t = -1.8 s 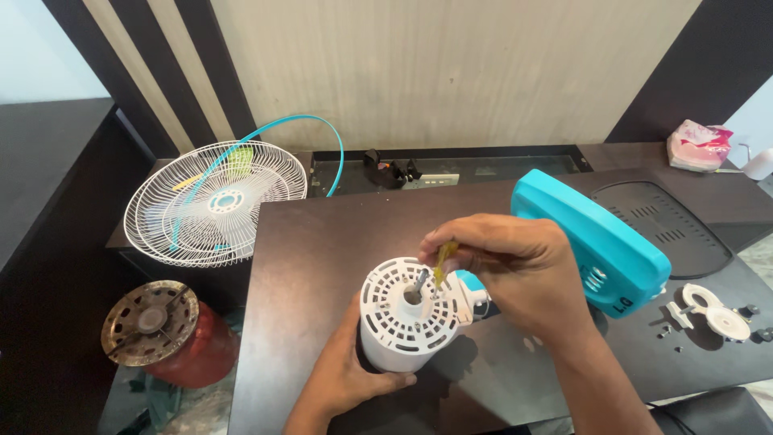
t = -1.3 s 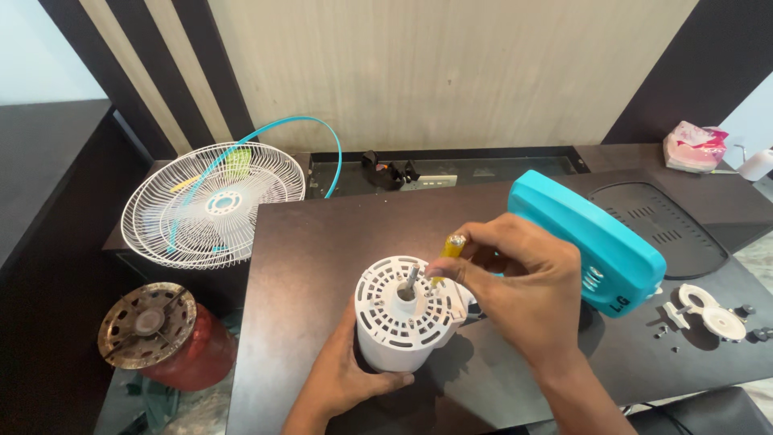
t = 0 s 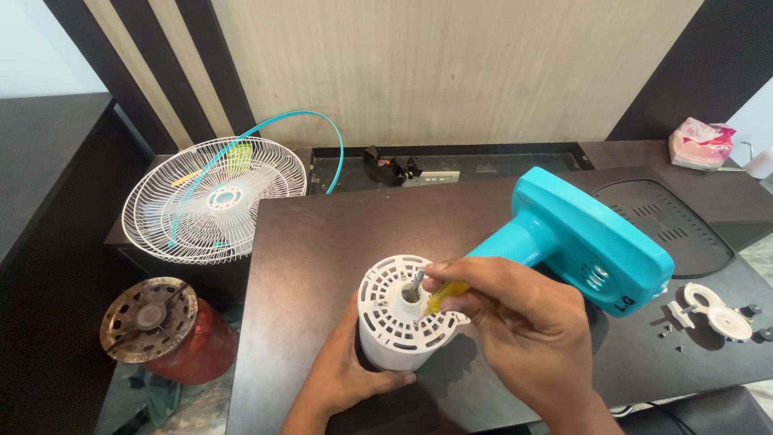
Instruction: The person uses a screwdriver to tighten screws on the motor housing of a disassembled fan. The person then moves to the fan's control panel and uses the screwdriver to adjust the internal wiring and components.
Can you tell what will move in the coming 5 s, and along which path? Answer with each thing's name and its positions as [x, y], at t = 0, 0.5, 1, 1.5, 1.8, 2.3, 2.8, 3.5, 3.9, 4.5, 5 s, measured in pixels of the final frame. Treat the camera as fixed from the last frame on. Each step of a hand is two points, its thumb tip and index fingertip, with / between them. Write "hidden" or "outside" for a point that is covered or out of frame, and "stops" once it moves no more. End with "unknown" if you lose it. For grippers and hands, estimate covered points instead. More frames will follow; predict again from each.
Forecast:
yellow-handled screwdriver: [442, 297] [438, 298] [447, 312] [439, 319] [438, 316] [437, 319] [443, 306] [443, 303] [441, 311] [483, 262] [463, 267]
right hand: [454, 295]/[440, 267] [428, 315]/[436, 275] [456, 324]/[438, 279] [462, 324]/[432, 284] [449, 313]/[439, 288] [435, 329]/[451, 302] [466, 303]/[453, 283] [445, 298]/[438, 252] [465, 314]/[441, 289] [489, 266]/[496, 219] [474, 268]/[464, 236]

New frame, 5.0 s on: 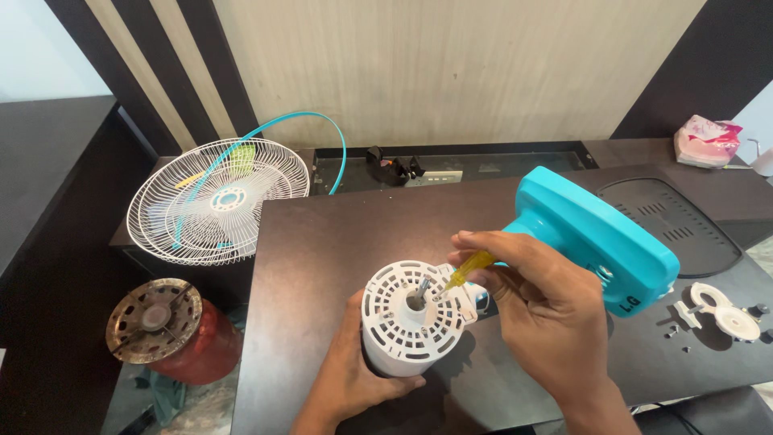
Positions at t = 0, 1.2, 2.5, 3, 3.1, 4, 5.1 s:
yellow-handled screwdriver: [466, 269] [469, 254] [447, 276] [442, 270] [444, 267] [463, 264] [744, 345]
white fan motor housing: [411, 319] [415, 321] [422, 328] [423, 325] [424, 326] [414, 318] [365, 308]
left hand: [421, 383]/[383, 290] [421, 385]/[388, 292] [418, 387]/[387, 291] [420, 386]/[387, 288] [420, 386]/[388, 290] [420, 383]/[386, 287] [382, 371]/[347, 287]
right hand: [478, 271]/[467, 239] [470, 263]/[477, 216] [455, 287]/[441, 241] [443, 278]/[440, 256] [440, 278]/[442, 253] [477, 253]/[485, 227] [724, 309]/[710, 294]

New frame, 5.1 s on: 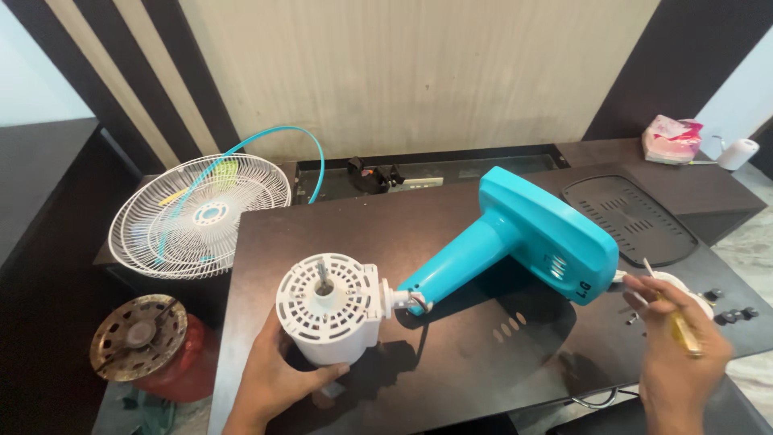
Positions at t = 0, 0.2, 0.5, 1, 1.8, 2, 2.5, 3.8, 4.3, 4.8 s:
yellow-handled screwdriver: [676, 321] [620, 313] [609, 321] [571, 371] [562, 343] [565, 349] [537, 385] [620, 354] [600, 303] [560, 317]
white fan motor housing: [329, 309] [330, 305] [334, 305] [307, 268] [306, 262] [311, 264] [303, 246] [306, 234] hidden hidden
turquoise fan base with neck: [535, 236] [534, 234] [531, 231] [498, 256] [493, 242] [495, 246] [485, 266] [492, 307] [492, 307] [495, 301]
left hand: [345, 369]/[311, 291] [362, 364]/[300, 300] [381, 344]/[287, 309] [327, 323]/[296, 266] [331, 313]/[296, 258] [335, 315]/[293, 257] [315, 294]/[288, 248] [321, 256]/[296, 192] unknown
right hand: [657, 289]/[648, 276] [572, 308]/[601, 276] [565, 311]/[582, 290] [520, 354]/[539, 338] [520, 332]/[531, 316] [522, 337]/[534, 321] [487, 374]/[506, 351] [583, 347]/[613, 312] [569, 288]/[587, 269] [533, 305]/[541, 290]

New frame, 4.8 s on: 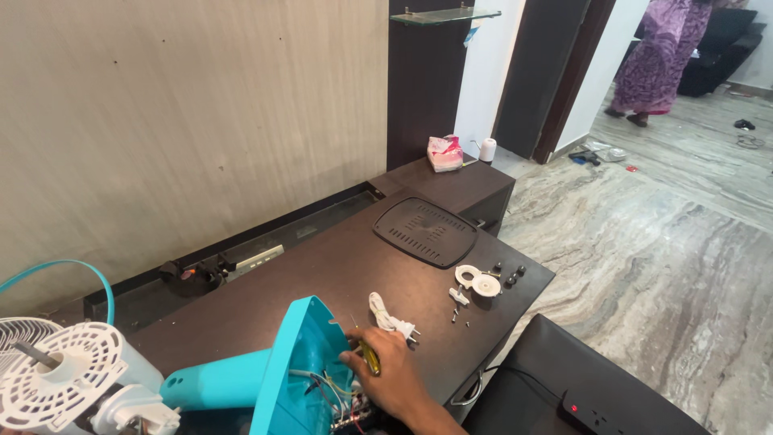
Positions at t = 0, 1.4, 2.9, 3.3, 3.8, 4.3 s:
yellow-handled screwdriver: [368, 354] [338, 369] [338, 349] [325, 360] [367, 374] [349, 400]
white fan motor housing: hidden [46, 409] [26, 434] [24, 426] stops
turquoise fan base with neck: [295, 375] [272, 425] [286, 406] [263, 415] [270, 413] [270, 413]
right hand: [341, 356]/[347, 336] [319, 358]/[329, 347] [321, 344]/[327, 330] [309, 350]/[316, 347] [332, 370]/[338, 353] [311, 411]/[311, 386]

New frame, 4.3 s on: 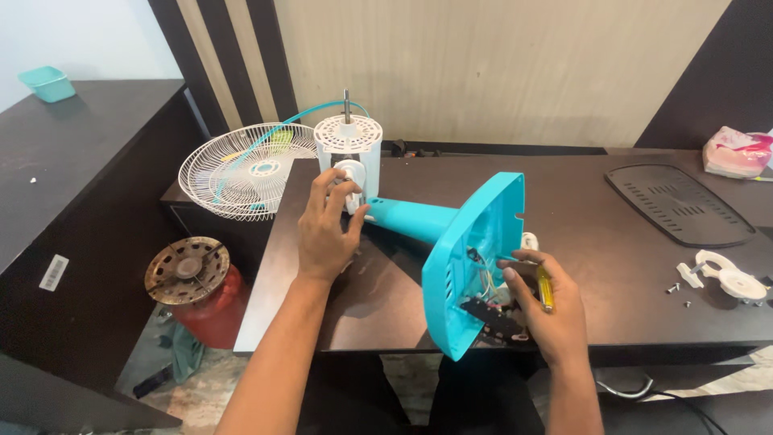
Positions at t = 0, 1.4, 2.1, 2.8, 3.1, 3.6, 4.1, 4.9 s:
yellow-handled screwdriver: [543, 286] [517, 316] [497, 307] [514, 310] [554, 295] [601, 296] [510, 312] [490, 302]
turquoise fan base with neck: [467, 257] [435, 262] [445, 258] stops
black switch block with white buttons: [493, 318] [471, 294] [466, 283] [469, 279] [494, 272] [530, 250] [452, 256] [447, 277]
left hand: [368, 208]/[356, 190] [399, 281]/[375, 250] [431, 315]/[383, 257] [430, 316]/[382, 252] [428, 312]/[382, 252] [425, 310]/[379, 254] stops
right hand: [507, 273]/[512, 257] [480, 306]/[497, 287] [456, 292]/[475, 263] [479, 284]/[485, 271] [512, 268]/[522, 260] [554, 257]/[578, 255] [465, 280]/[473, 272] [452, 293]/[471, 264]

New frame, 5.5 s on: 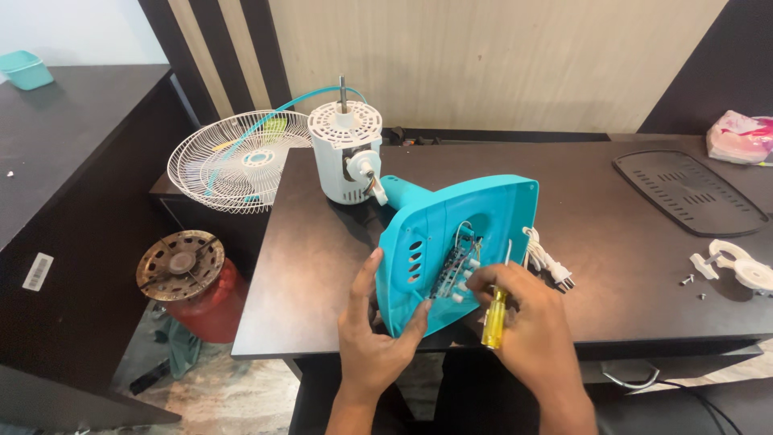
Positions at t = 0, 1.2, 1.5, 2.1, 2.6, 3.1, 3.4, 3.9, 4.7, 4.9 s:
yellow-handled screwdriver: [496, 312] [470, 302] [487, 302] [529, 294] [495, 300] [490, 306] [477, 307] [461, 311] [664, 303] [770, 341]
black switch block with white buttons: [453, 274] [460, 269] [463, 265] [470, 265] [437, 279] [433, 276] [429, 275] [418, 272] stops
left hand: [427, 306]/[378, 248] [417, 308]/[376, 253] [414, 305]/[375, 253] [414, 300]/[377, 255] [418, 300]/[379, 253] [437, 314]/[383, 254] [438, 315]/[385, 258] [445, 289]/[387, 247] [435, 267]/[395, 265] [435, 276]/[398, 268]
right hand: [481, 308]/[476, 284] [425, 288]/[476, 265] [446, 287]/[486, 257] [500, 268]/[480, 263] [451, 290]/[456, 270] [444, 288]/[450, 263] [442, 288]/[444, 264] [429, 292]/[438, 266] [636, 260]/[626, 240] [753, 289]/[718, 292]

